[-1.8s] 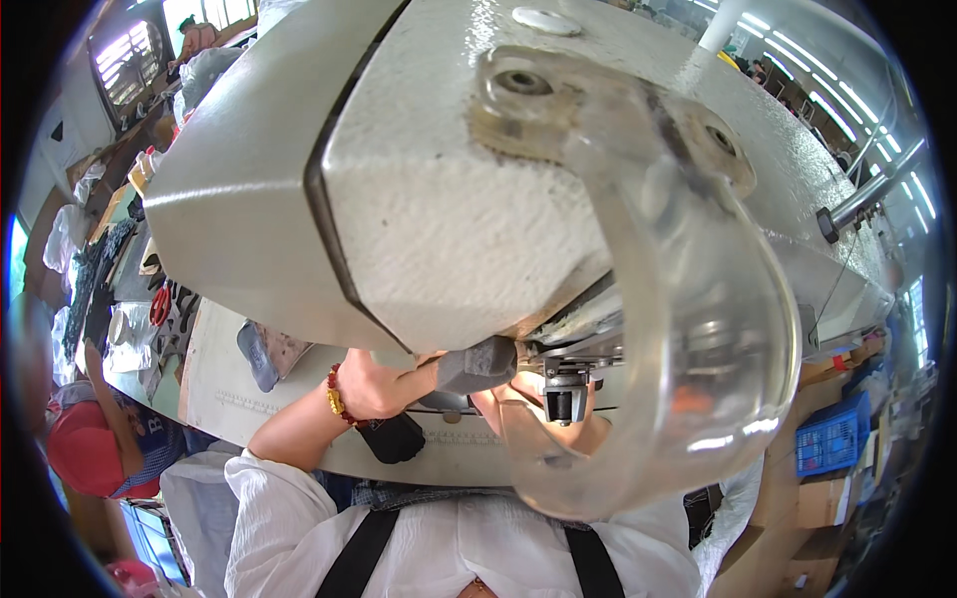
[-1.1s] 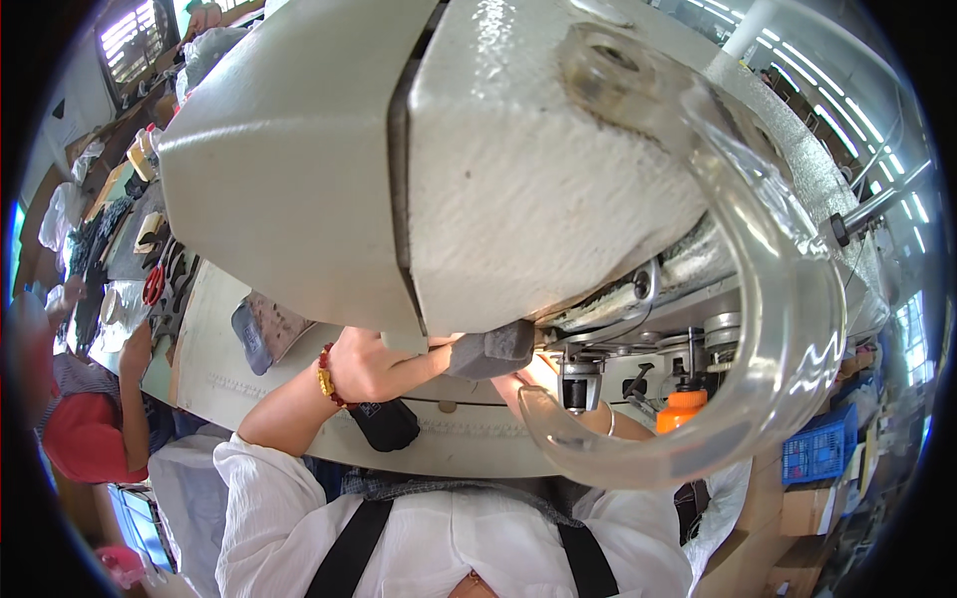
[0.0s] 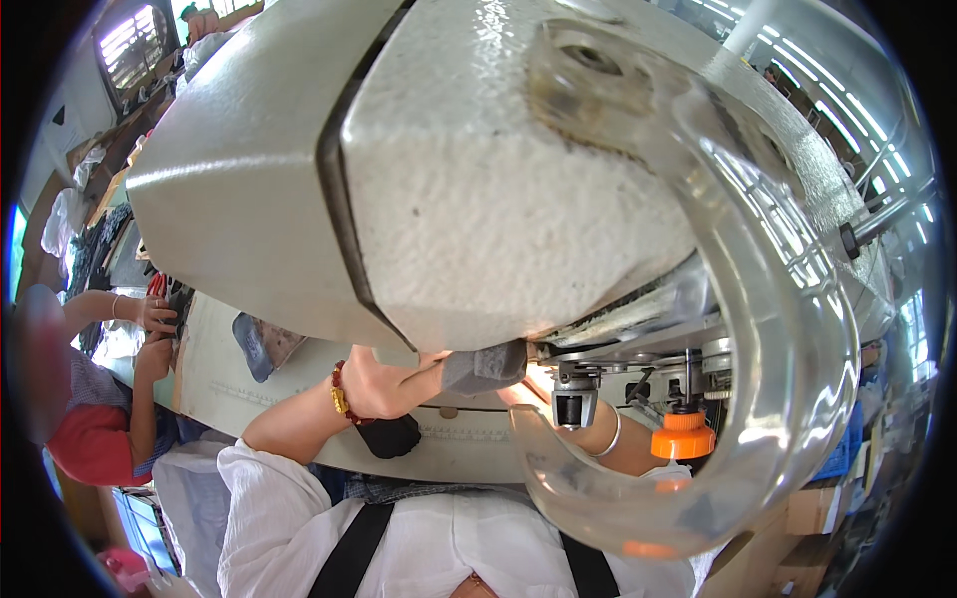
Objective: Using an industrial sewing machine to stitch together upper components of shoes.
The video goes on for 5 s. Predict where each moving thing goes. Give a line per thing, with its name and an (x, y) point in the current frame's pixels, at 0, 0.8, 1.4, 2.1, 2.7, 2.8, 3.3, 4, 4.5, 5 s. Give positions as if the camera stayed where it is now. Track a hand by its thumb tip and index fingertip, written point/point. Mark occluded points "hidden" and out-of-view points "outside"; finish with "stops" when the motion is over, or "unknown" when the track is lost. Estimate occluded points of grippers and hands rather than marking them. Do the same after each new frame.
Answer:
left hand: (433, 358)/(440, 360) (443, 333)/(447, 316) (463, 230)/(464, 206) (262, 309)/(261, 294) (292, 266)/(279, 271) (291, 265)/(283, 264) (250, 295)/(228, 276) (276, 303)/(275, 278) (268, 293)/(272, 267) (463, 491)/(485, 486)
right hand: (528, 388)/(508, 377) (534, 382)/(521, 368) (537, 361)/(506, 346) (388, 434)/(378, 413) (303, 356)/(307, 350) (317, 353)/(317, 347) (360, 280)/(351, 236) (335, 345)/(333, 320) (618, 512)/(618, 508) (699, 482)/(705, 487)

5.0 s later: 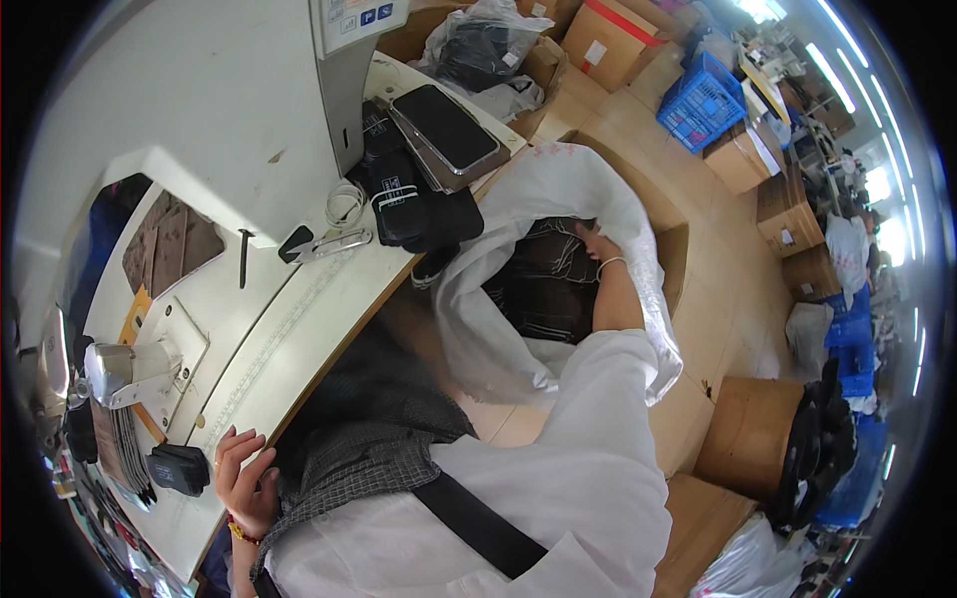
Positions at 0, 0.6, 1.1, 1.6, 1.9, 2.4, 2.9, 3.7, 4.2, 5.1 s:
stack of brown fabric panels: hidden (575, 257) (575, 252) (471, 329) (434, 340) (435, 354) (446, 352) (507, 347) (495, 350) (465, 354)
left hand: (270, 468)/(266, 453) (288, 430)/(288, 422) (399, 380)/(404, 361) (486, 375)/(451, 308) (439, 359)/(432, 336) (439, 366)/(436, 352) (443, 361)/(444, 349) (463, 315)/(486, 315) (456, 336)/(472, 326) (415, 316)/(451, 317)
right hand: (573, 222)/(590, 220) (562, 243)/(569, 212) (576, 224)/(576, 208) (465, 345)/(478, 285) (532, 303)/(539, 296) (559, 244)/(577, 262) (544, 251)/(573, 240) (526, 320)/(490, 294) (542, 269)/(546, 239) (501, 355)/(490, 338)

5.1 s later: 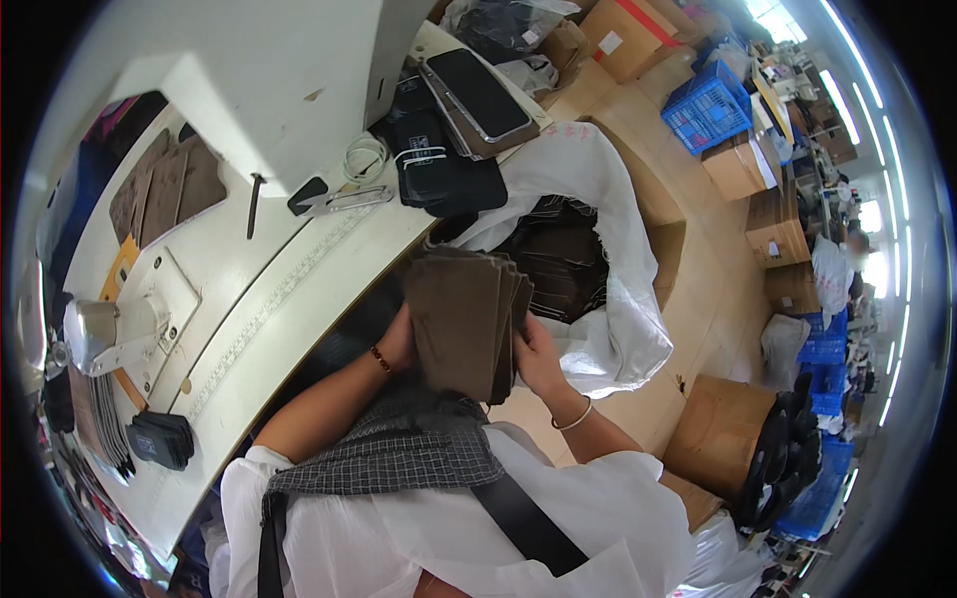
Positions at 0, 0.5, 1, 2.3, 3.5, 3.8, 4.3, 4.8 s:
stack of brown fabric panels: (465, 324) (464, 328) (468, 327) (457, 330) (511, 351) (320, 354) (225, 273) (222, 283)
left hand: (417, 282)/(451, 286) (407, 281)/(458, 287) (415, 281)/(463, 292) (447, 338)/(450, 314) (461, 355)/(465, 310) (304, 405)/(313, 353) (232, 334)/(249, 302) (229, 328)/(260, 290)
right hand: (503, 329)/(492, 311) (498, 321)/(519, 287) (483, 318)/(518, 277) (551, 238)/(572, 238) (550, 311)/(549, 251) (285, 321)/(239, 243) (163, 293)/(141, 270) (175, 282)/(175, 191)

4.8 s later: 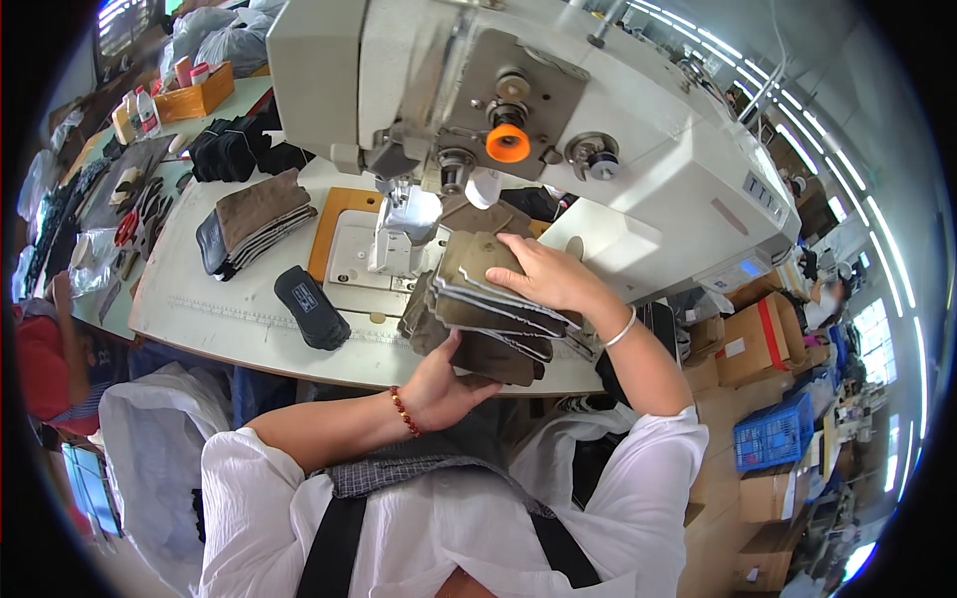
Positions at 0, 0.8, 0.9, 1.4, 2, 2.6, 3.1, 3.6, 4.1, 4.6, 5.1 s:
stack of brown fabric panels: (484, 306) (482, 284) (485, 283) (469, 273) (480, 277) (482, 280) (460, 304) (468, 292) (476, 272) (476, 281) (472, 280)
left hand: (458, 330)/(485, 333) (502, 341)/(504, 354) (502, 335)/(502, 346) (494, 320)/(505, 366) (466, 330)/(425, 273) (457, 306)/(435, 291) (394, 357)/(393, 312) (418, 388)/(444, 373) (451, 373)/(466, 353) (297, 322)/(304, 302) (324, 348)/(315, 332)
right hand: (481, 276)/(507, 232) (486, 248)/(497, 243) (489, 252)/(497, 243) (494, 312)/(502, 249) (489, 322)/(496, 233) (498, 312)/(496, 230) (488, 351)/(478, 270) (485, 306)/(489, 250) (475, 314)/(493, 252) (524, 300)/(499, 253) (523, 295)/(504, 251)

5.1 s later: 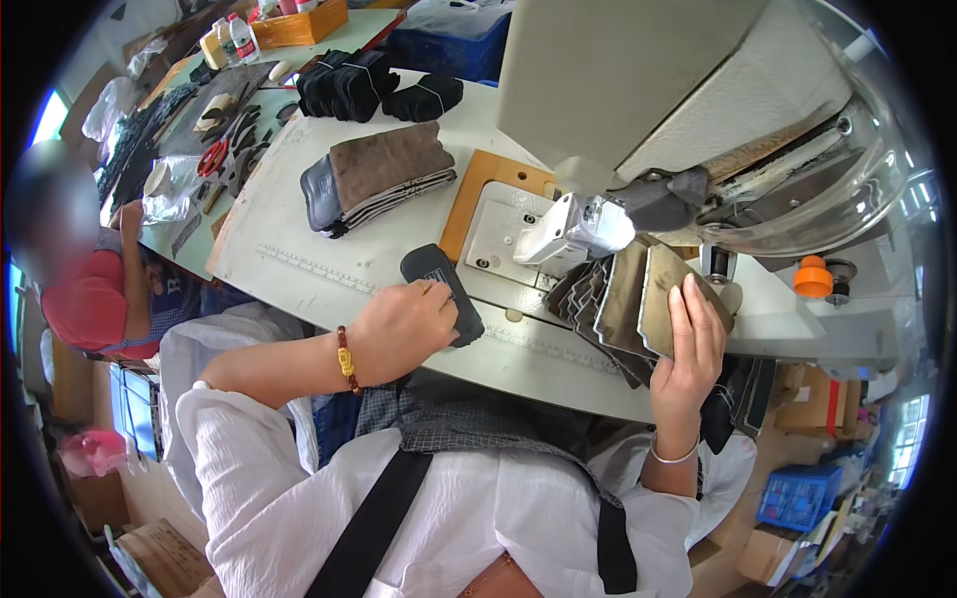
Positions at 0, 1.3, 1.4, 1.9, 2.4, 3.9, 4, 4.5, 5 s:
stack of brown fabric panels: (636, 311) hidden hidden (716, 313) stops
black label patch with white print: (441, 293) (546, 300) (546, 304) (540, 309) (539, 306) (515, 254) (513, 258) (530, 287) (533, 287)
single brown fabric panel: (676, 299) (583, 322) (578, 321) hidden hidden (572, 308) (570, 309) (569, 310) (586, 293)
left hand: (445, 336)/(438, 318) (531, 275)/(558, 263) (532, 268)/(555, 260) (523, 272)/(538, 270) (526, 272)/(535, 255) (526, 236)/(558, 219) (525, 243)/(556, 220) (517, 260)/(543, 250) (538, 265)/(553, 256)
right hand: (678, 339)/(676, 289) (608, 315)/(580, 268) (621, 302)/(588, 264) (631, 284)/(598, 266) (632, 276)/(606, 260) (644, 269)/(605, 248) (643, 269)/(601, 250) (646, 278)/(582, 263) (590, 312)/(585, 304)

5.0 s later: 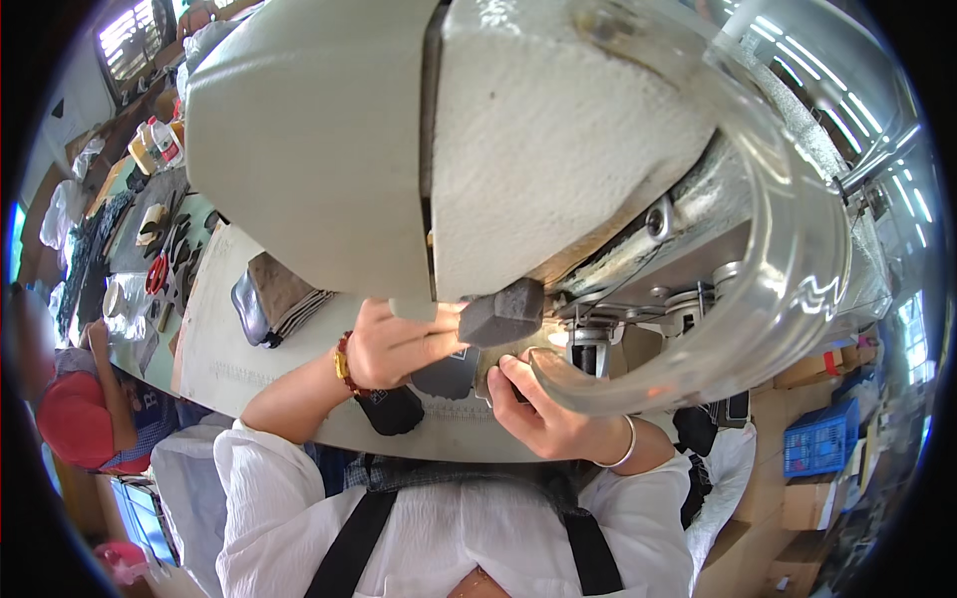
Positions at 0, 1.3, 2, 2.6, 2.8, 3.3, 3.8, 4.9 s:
single brown fabric panel: (501, 366) (512, 366) (508, 371) (461, 378) (468, 376) (488, 370) (488, 371) hidden
left hand: (448, 350)/(458, 340) (450, 353)/(463, 343) (431, 343)/(439, 343) (434, 323)/(444, 318) (438, 317)/(443, 307) (432, 337)/(451, 330) (438, 342)/(452, 338) (423, 323)/(427, 309)
right hand: (512, 383)/(501, 379) (501, 395)/(487, 389) (506, 397)/(486, 390) (514, 362)/(498, 348) (510, 356)/(500, 342) (525, 340)/(503, 332) (531, 344)/(501, 336) (523, 361)/(514, 322)

